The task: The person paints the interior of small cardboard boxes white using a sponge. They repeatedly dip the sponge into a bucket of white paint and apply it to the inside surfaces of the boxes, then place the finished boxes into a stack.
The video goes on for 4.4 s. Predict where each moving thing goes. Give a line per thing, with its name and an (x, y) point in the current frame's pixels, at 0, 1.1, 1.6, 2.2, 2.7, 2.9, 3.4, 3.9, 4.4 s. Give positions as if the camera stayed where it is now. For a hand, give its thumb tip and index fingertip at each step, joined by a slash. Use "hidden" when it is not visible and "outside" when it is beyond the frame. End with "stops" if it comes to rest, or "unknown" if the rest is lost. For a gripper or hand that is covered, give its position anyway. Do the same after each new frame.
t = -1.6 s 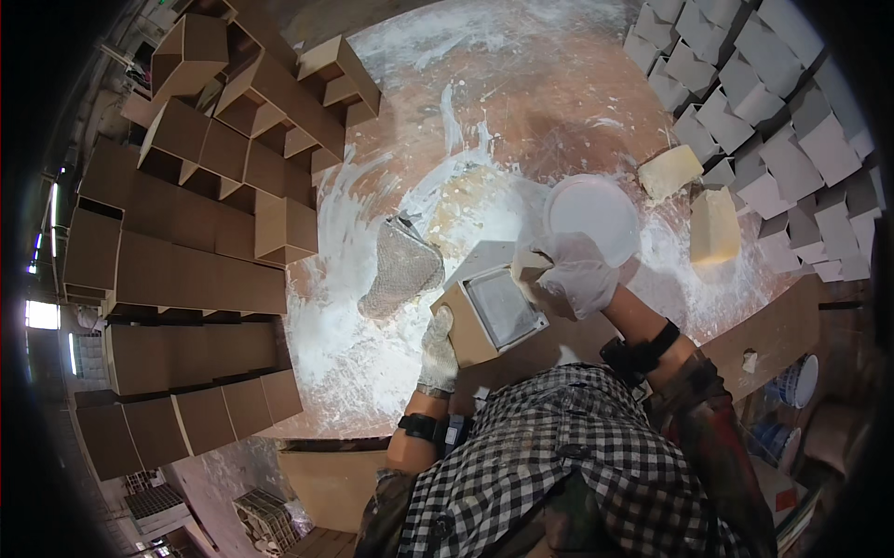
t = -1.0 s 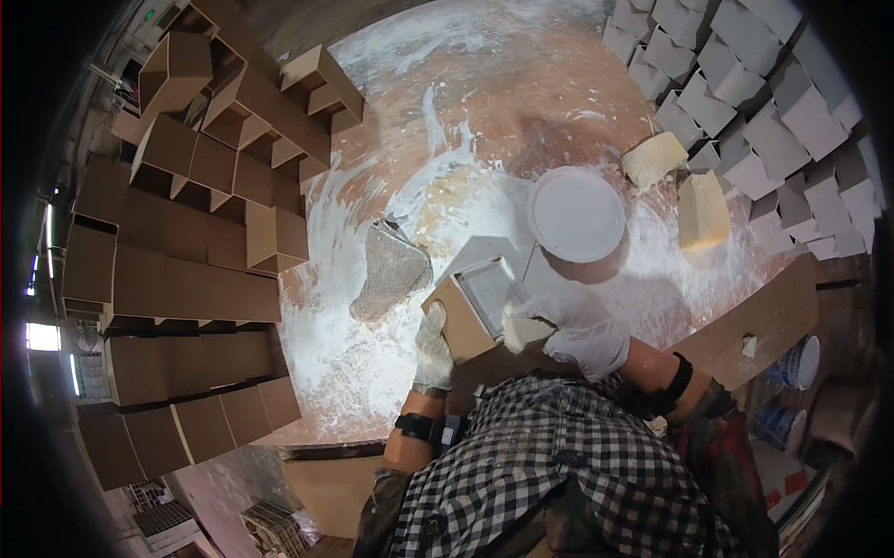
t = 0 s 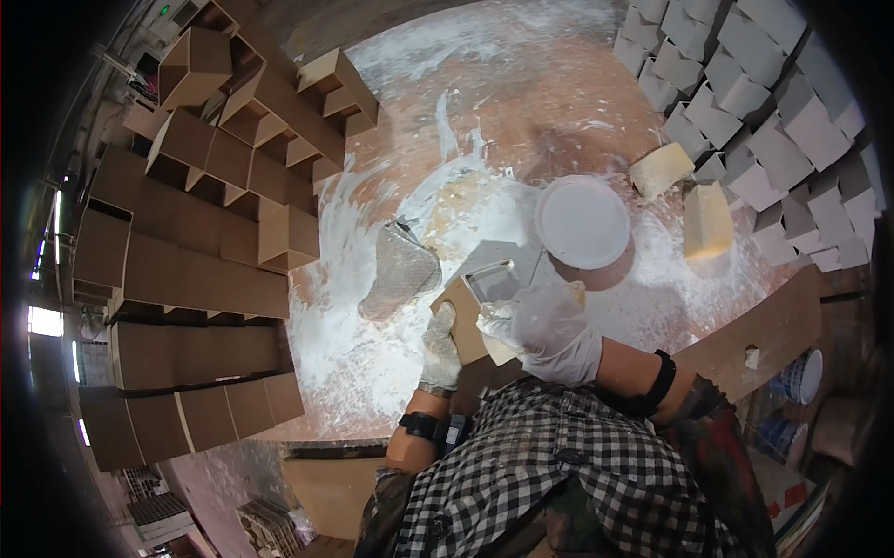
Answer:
small partly painted brown box: (482, 293) (480, 300) (481, 302) (479, 303) (476, 310) (474, 310) (487, 299) (481, 304) (491, 297)
paint-soaked yellow sponge: (503, 332) (502, 319) (519, 291) (513, 288) (487, 292) (491, 300) (539, 302) (508, 283) (531, 297)
right hand: (518, 336)/(513, 325) (511, 317)/(494, 297) (531, 282)/(530, 273) (515, 277)/(516, 270) (498, 290)/(490, 269) (505, 307)/(486, 294) (550, 320)/(549, 308) (523, 291)/(525, 282) (536, 303)/(538, 294)

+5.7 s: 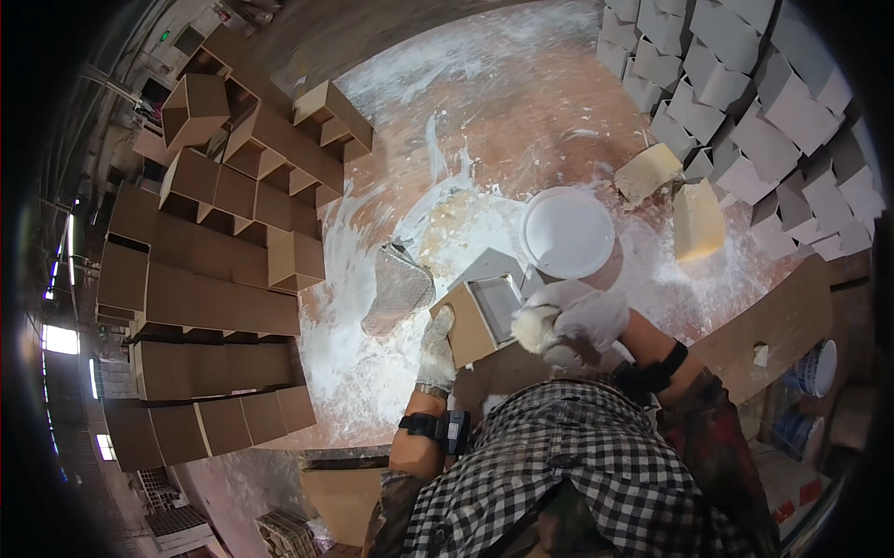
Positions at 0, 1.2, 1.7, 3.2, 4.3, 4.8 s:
small partly painted brown box: (485, 307) (510, 320) stops
paint-soaked yellow sponge: (534, 328) (609, 308) (557, 321) (554, 340) (551, 361) (551, 363)
left hand: (447, 311)/(457, 300) (521, 344)/(516, 333) (547, 360)/(542, 350) (533, 384)/(531, 361) (541, 377)/(534, 363) (539, 376)/(532, 362)
right hand: (548, 342)/(528, 324) (603, 294)/(590, 278) (550, 321)/(551, 308) (558, 339)/(559, 333) (553, 349)/(541, 336) (551, 360)/(545, 355)

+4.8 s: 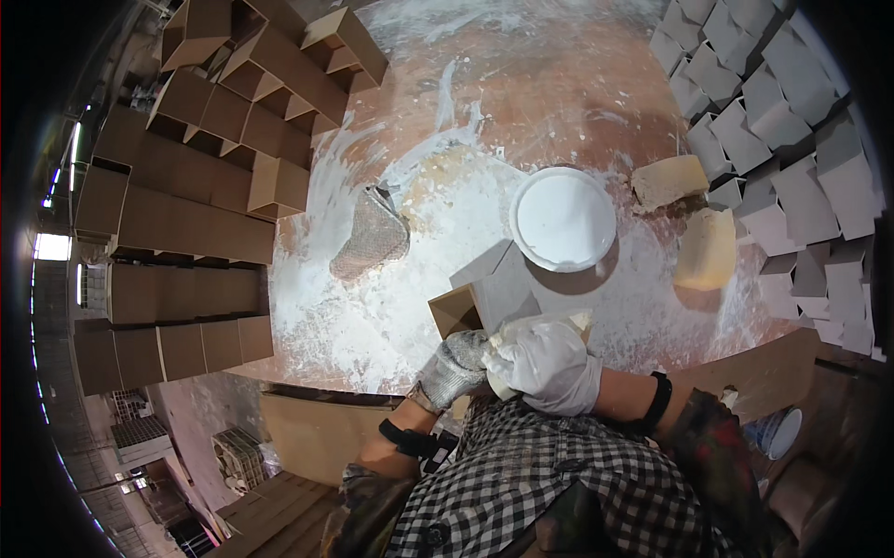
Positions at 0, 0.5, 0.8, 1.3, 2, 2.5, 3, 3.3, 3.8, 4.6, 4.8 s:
small partly painted brown box: (482, 294) (465, 290) (480, 292) (469, 299) (483, 300) (483, 300) (470, 312) (485, 299) (463, 314) (482, 295) (486, 308)
paint-soaked yellow sponge: (506, 360) (487, 315) (510, 351) (504, 320) (549, 310) (533, 364) (460, 280) (537, 342) (456, 288) (552, 352) (546, 348)
left hand: (497, 360)/(495, 343) (500, 362)/(499, 340) (498, 363)/(498, 347) (495, 367)/(495, 346) (486, 366)/(488, 344) (485, 359)/(489, 343) (492, 361)/(493, 336) (486, 365)/(487, 338) (499, 357)/(496, 336) (496, 350)/(495, 336) (493, 331)/(495, 314)
right hand: (507, 356)/(501, 350) (488, 315)/(494, 305) (505, 352)/(503, 341) (503, 320)/(505, 315) (546, 313)/(541, 301) (532, 360)/(520, 351) (477, 281)/(456, 261) (509, 394)/(505, 383) (476, 290)/(460, 275) (548, 349)/(535, 338) (556, 345)/(545, 326)

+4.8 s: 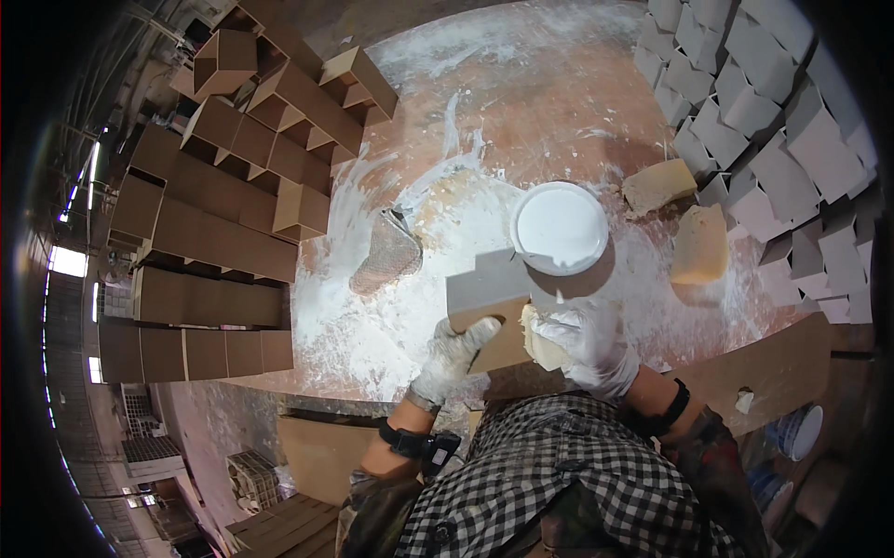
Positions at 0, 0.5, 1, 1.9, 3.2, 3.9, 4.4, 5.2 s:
small partly painted brown box: (490, 307) (499, 297) (504, 301) (509, 311) (503, 310) (494, 301) (504, 285) (501, 309)
paint-soaked yellow sponge: (545, 338) (531, 303) (530, 325) (533, 269) (508, 276) (498, 294) (500, 328) (483, 278)
left hand: (497, 326)/(499, 314) (445, 299)/(463, 287) (493, 326)/(500, 307) (504, 343)/(506, 329) (494, 324)/(499, 312) (512, 325)/(515, 318) (511, 322)/(514, 314) (518, 311)/(511, 293)
right hand: (554, 334)/(542, 317) (537, 310)/(532, 291) (533, 328)/(522, 314) (533, 266)/(530, 253) (527, 278)/(513, 255) (517, 295)/(503, 283) (514, 319)/(507, 313) (500, 275)/(498, 266)

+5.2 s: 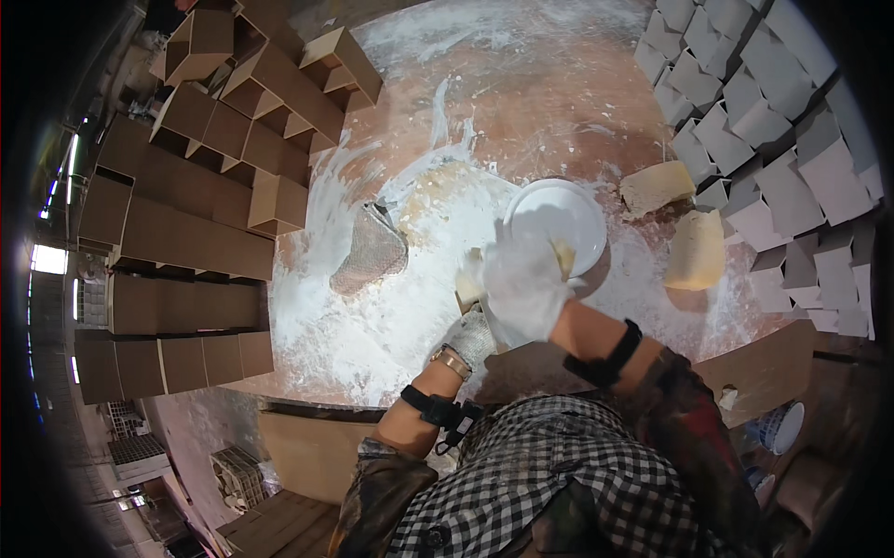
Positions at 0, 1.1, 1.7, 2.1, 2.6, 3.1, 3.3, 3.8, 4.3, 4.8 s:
small partly painted brown box: (489, 310) (502, 297) (498, 282) (494, 299) (509, 295) (492, 318) (508, 309) (507, 275) (499, 293) (497, 302)
paint-soaked yellow sponge: (475, 285) (540, 337) (486, 342) (529, 298) (545, 348) (474, 305) (453, 242) (481, 341) (536, 309) (502, 302)
left hand: (507, 312)/(499, 292) (518, 309)/(521, 291) (513, 307)/(515, 292) (510, 305)/(515, 290) (515, 298)/(524, 283) (517, 302)/(520, 290) (515, 306)/(519, 296) (515, 291)/(519, 278) (519, 289)/(522, 268) (516, 293)/(518, 288)
right hand: (494, 282)/(491, 272) (532, 325)/(539, 325) (500, 349)/(499, 340) (537, 295)/(524, 281) (539, 345)/(532, 332) (485, 309)/(479, 298) (471, 245)/(471, 239) (486, 339)/(480, 331) (537, 311)/(525, 297) (516, 303)/(501, 288)

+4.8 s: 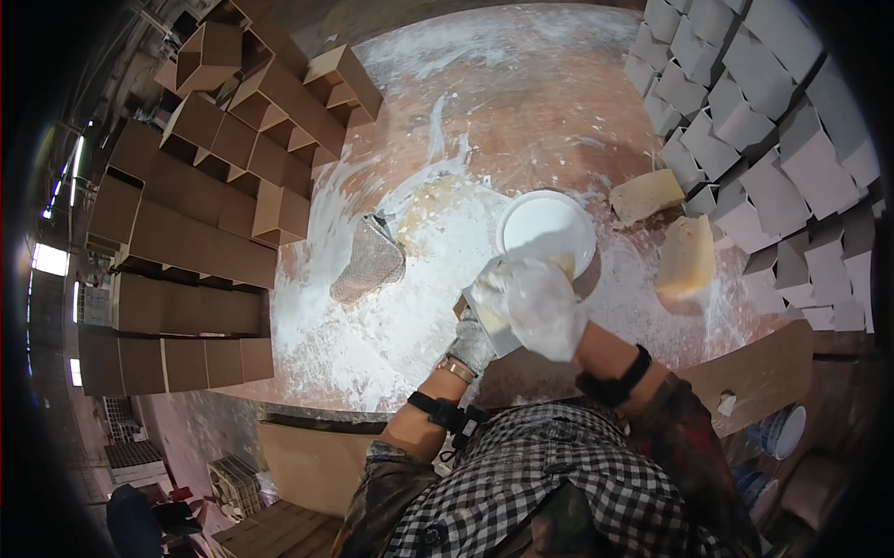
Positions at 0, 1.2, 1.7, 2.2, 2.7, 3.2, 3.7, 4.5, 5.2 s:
small partly painted brown box: (492, 310) (492, 316) (502, 292) (503, 302) (504, 299) (504, 301) (502, 317) (505, 312) (498, 318)
paint-soaked yellow sponge: (494, 307) (470, 286) (503, 358) (529, 365) (528, 359) (531, 364) (477, 278) (486, 266) (479, 288)
left hand: (511, 300)/(513, 296) (509, 307)/(508, 286) (510, 315)/(508, 293) (515, 315)/(512, 291) (516, 326)/(509, 300) (515, 321)/(512, 301) (491, 303)/(501, 294) (506, 304)/(508, 296) (513, 302)/(506, 289)
right hand: (508, 308)/(493, 293) (491, 295)/(486, 279) (507, 360)/(499, 345) (531, 362)/(519, 352) (533, 355)/(517, 348) (529, 360)/(523, 356) (486, 289)/(473, 271) (505, 265)/(497, 256) (497, 288)/(475, 273)

